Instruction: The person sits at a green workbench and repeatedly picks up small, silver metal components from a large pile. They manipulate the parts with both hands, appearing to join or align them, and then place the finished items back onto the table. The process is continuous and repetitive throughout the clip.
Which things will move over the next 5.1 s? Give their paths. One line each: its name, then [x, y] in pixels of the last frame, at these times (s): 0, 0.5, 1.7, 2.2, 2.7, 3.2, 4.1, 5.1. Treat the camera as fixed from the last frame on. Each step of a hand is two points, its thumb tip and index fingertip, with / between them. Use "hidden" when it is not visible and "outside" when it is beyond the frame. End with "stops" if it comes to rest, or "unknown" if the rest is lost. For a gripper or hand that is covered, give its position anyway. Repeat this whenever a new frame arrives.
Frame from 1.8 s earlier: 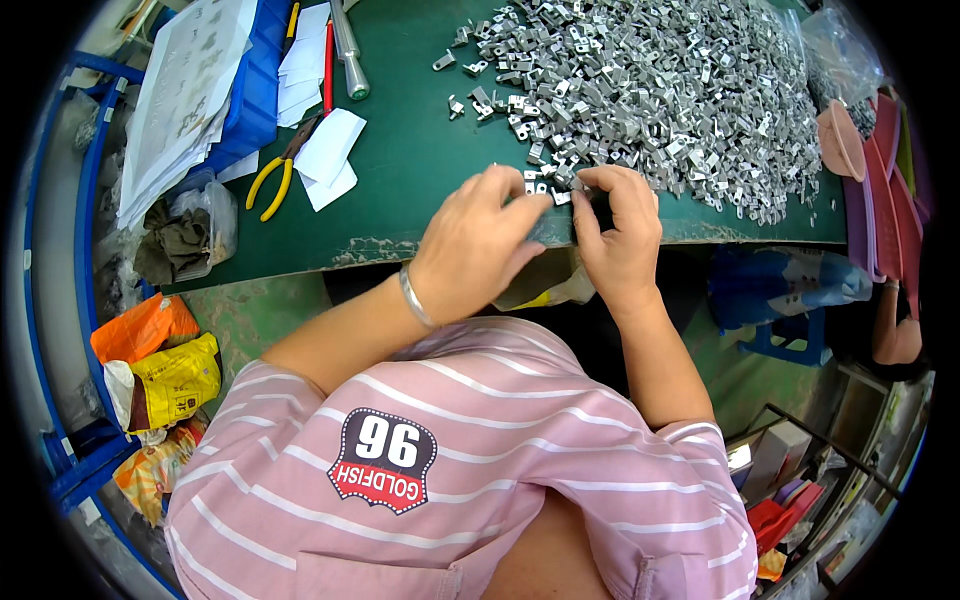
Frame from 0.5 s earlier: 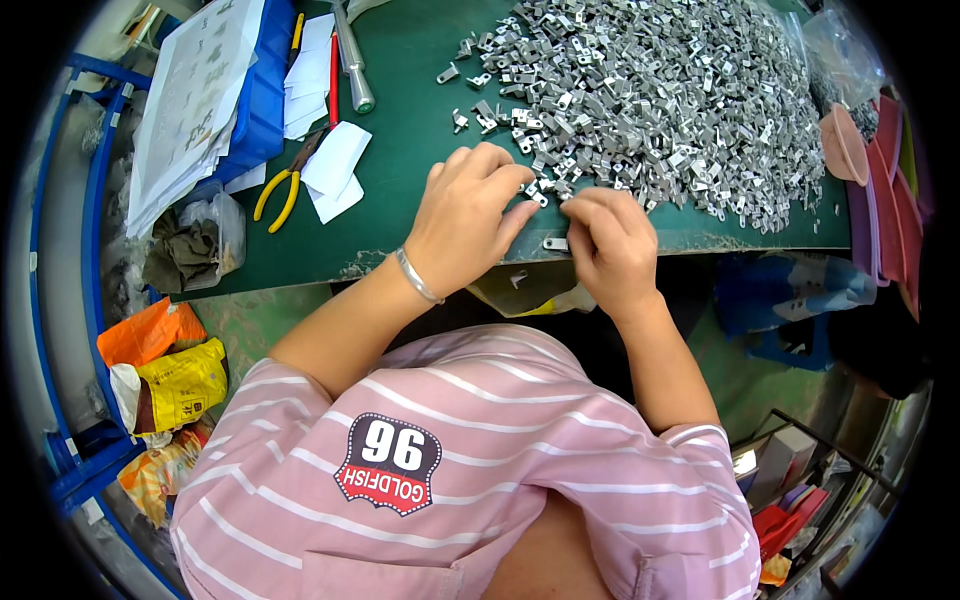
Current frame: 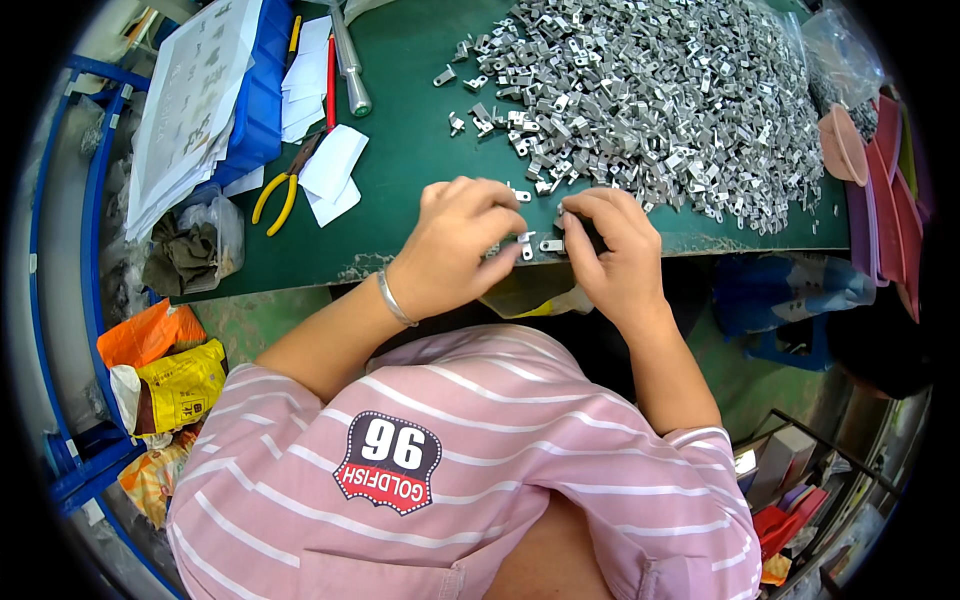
left hand: [506, 238]/[518, 223] [505, 232]/[516, 210] [499, 222]/[519, 191] [496, 229]/[496, 218] [508, 201]/[510, 183] [500, 206]/[497, 194] [490, 210]/[495, 205] [480, 244]/[473, 223]
right hand: [564, 219]/[566, 203] [581, 213]/[580, 192] [575, 228]/[565, 204] [550, 242]/[555, 236] [563, 241]/[571, 237] [565, 250]/[563, 242] [542, 262]/[535, 251] [584, 226]/[571, 201]

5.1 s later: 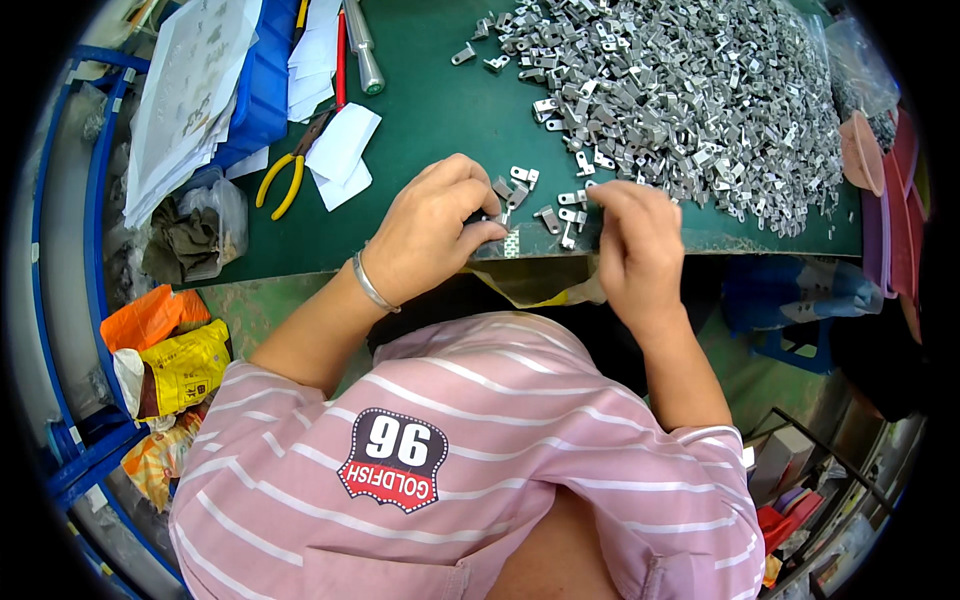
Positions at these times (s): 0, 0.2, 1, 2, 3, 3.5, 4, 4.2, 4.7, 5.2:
translucent bag with yellow rim: [537, 283] [537, 283] [544, 318] [523, 281] [533, 290] stops
small silver metal bracket: hidden hidden hidden hidden [645, 206] [645, 206] [645, 206] [603, 229] [550, 257] hidden
left hand: [497, 232]/[491, 210] [508, 225]/[503, 208] [518, 313]/[534, 293] [524, 326]/[575, 316] [519, 234]/[522, 225] [536, 235]/[548, 218] [561, 209]/[567, 193] [564, 219]/[571, 209] [526, 288]/[537, 279] [513, 202]/[521, 188]
right hand: [606, 217]/[594, 192] [588, 203]/[588, 193] [526, 231]/[530, 187] [551, 183]/[570, 133] [572, 259]/[566, 242] [569, 238]/[575, 225] [638, 222]/[638, 207] [616, 237]/[616, 225] [561, 294]/[552, 277] [555, 209]/[555, 195]

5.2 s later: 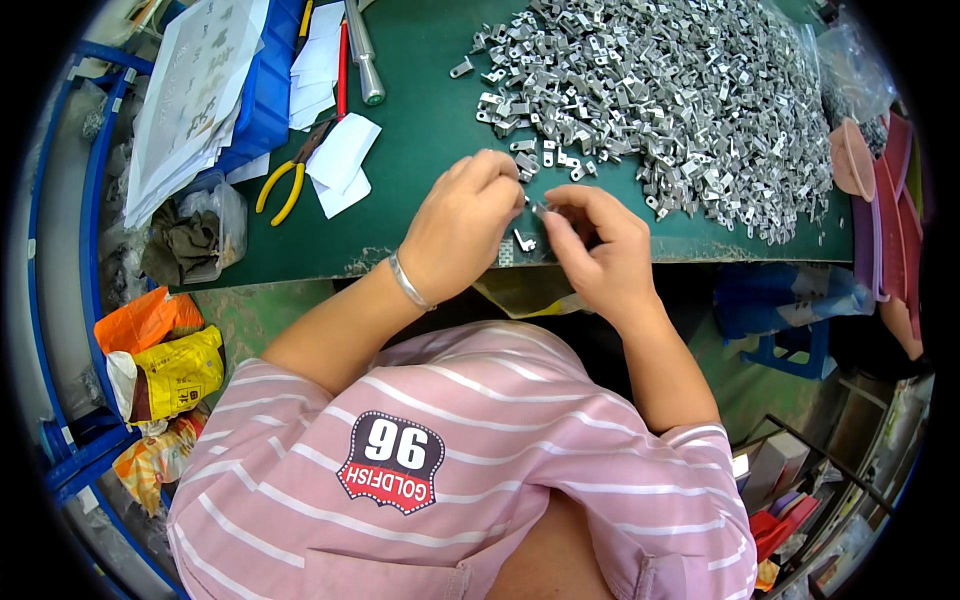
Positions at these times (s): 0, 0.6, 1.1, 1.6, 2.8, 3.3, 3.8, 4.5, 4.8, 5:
translucent bag with yellow rim: [528, 292] [528, 292] [528, 292] [528, 292] [528, 291] [467, 286] [530, 292] [536, 298] stops
small silver metal bracket: hidden hidden hidden hidden hidden hidden hidden hidden [575, 243] [564, 266]
left hand: [509, 212]/[517, 198] [497, 201]/[493, 184] [495, 187]/[499, 174] [520, 168]/[535, 148] [509, 329]/[546, 319] [548, 332]/[577, 315] [518, 334]/[563, 338] [535, 263]/[549, 242] [518, 254]/[529, 232] [524, 288]/[534, 262]
right hand: [549, 220]/[550, 205] [572, 206]/[574, 192] [538, 186]/[535, 175] [576, 175]/[577, 162] [531, 182]/[517, 170] [516, 295]/[506, 278] [478, 125]/[474, 104] [581, 244]/[589, 224] [577, 263]/[575, 247] [564, 296]/[560, 283]

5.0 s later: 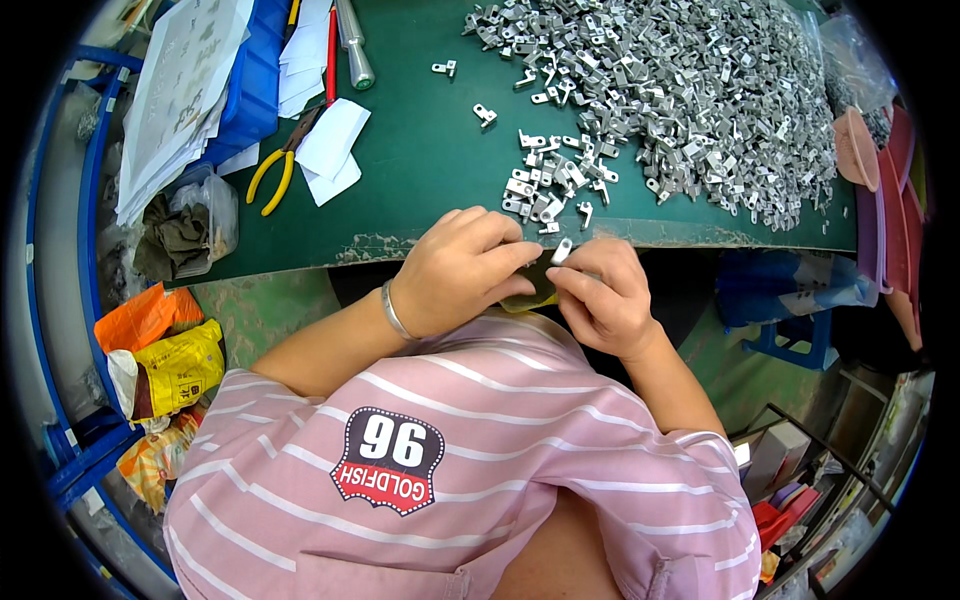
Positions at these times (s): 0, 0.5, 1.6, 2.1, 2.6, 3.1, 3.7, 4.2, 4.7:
small silver metal bracket: [485, 114] [485, 114] [485, 114] [485, 114] [485, 114] [485, 114] [485, 114] [497, 156] [514, 178]
left hand: [520, 273]/[530, 246] [514, 234]/[510, 216] [536, 202]/[542, 182] [519, 197]/[523, 179] [530, 255]/[536, 227] [527, 264]/[535, 255] [521, 221]/[531, 214] [486, 161]/[500, 142] [512, 150]/[519, 133]
right hand: [562, 281]/[557, 267] [544, 268]/[549, 259] [578, 214]/[581, 189] [560, 239]/[561, 228] [571, 235]/[576, 216] [575, 200]/[570, 182] [551, 230]/[549, 210] [587, 189]/[579, 155] [568, 206]/[562, 191]

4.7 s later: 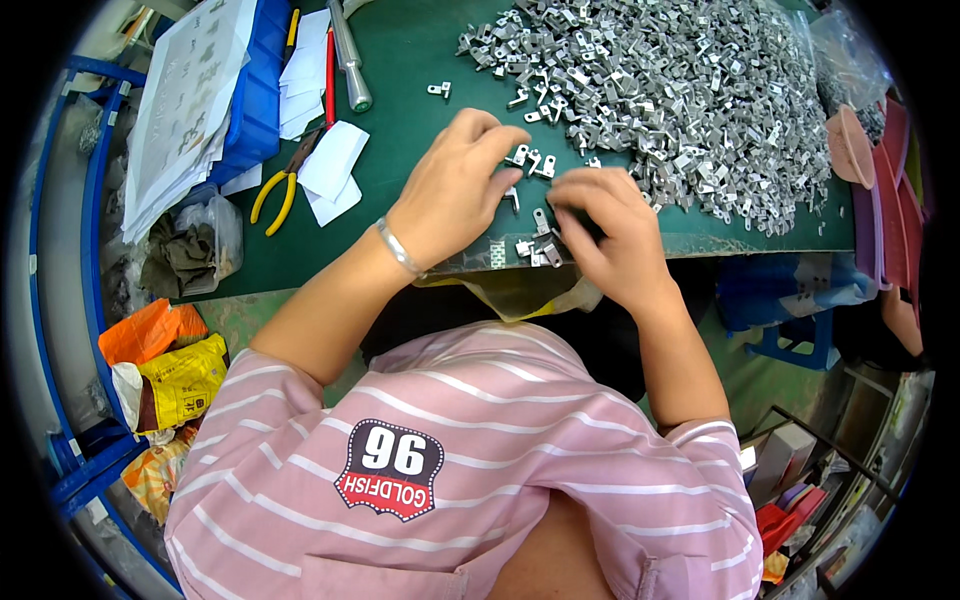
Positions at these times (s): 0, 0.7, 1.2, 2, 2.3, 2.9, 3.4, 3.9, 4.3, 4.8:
translucent bag with yellow rim: [519, 295] [519, 295] [519, 295] [542, 287] [543, 289] [519, 296] stops
left hand: [509, 170]/[515, 153] [517, 191]/[521, 168] [492, 298]/[500, 269] [525, 335]/[562, 327] [523, 333]/[563, 330] [531, 311]/[539, 300] [512, 266]/[524, 260] [544, 240]/[552, 226] [519, 290]/[524, 277] [508, 261]/[517, 231]
right hand: [563, 223]/[558, 209] [579, 195]/[573, 182] [565, 202]/[553, 180] [486, 161]/[484, 130] [442, 98]/[453, 67] [653, 219]/[656, 202] [565, 285]/[567, 273] [568, 279]/[567, 268] [557, 268]/[556, 245] [531, 273]/[532, 244]

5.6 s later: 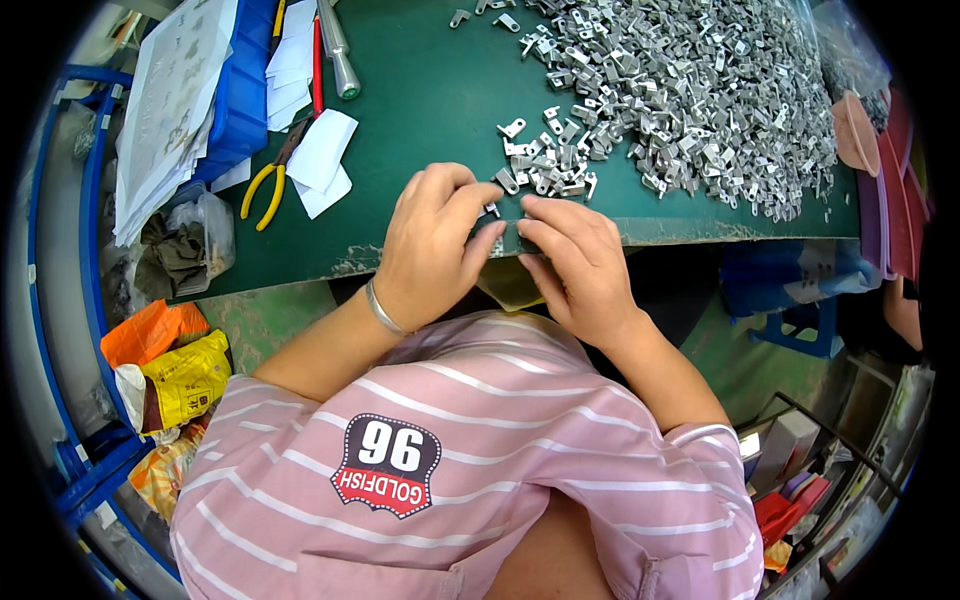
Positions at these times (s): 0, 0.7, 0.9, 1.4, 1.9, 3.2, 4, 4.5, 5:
translucent bag with yellow rim: [510, 285] [510, 285] [510, 285] [532, 284] [502, 270] [448, 281] [526, 286] [511, 293] [511, 293]
left hand: [496, 226]/[494, 198] [504, 235]/[513, 206] [498, 215]/[499, 180] [499, 224]/[498, 208] [511, 319]/[528, 298] [520, 321]/[536, 316] [499, 331]/[539, 321] [497, 241]/[497, 196] [515, 275]/[517, 266]
right hand: [534, 261]/[530, 240] [556, 243]/[552, 228] [560, 285]/[556, 274] [574, 317]/[579, 308] [553, 288]/[546, 269] [477, 254]/[471, 215] [584, 202]/[575, 176] [543, 272]/[541, 250] [545, 281]/[545, 268]

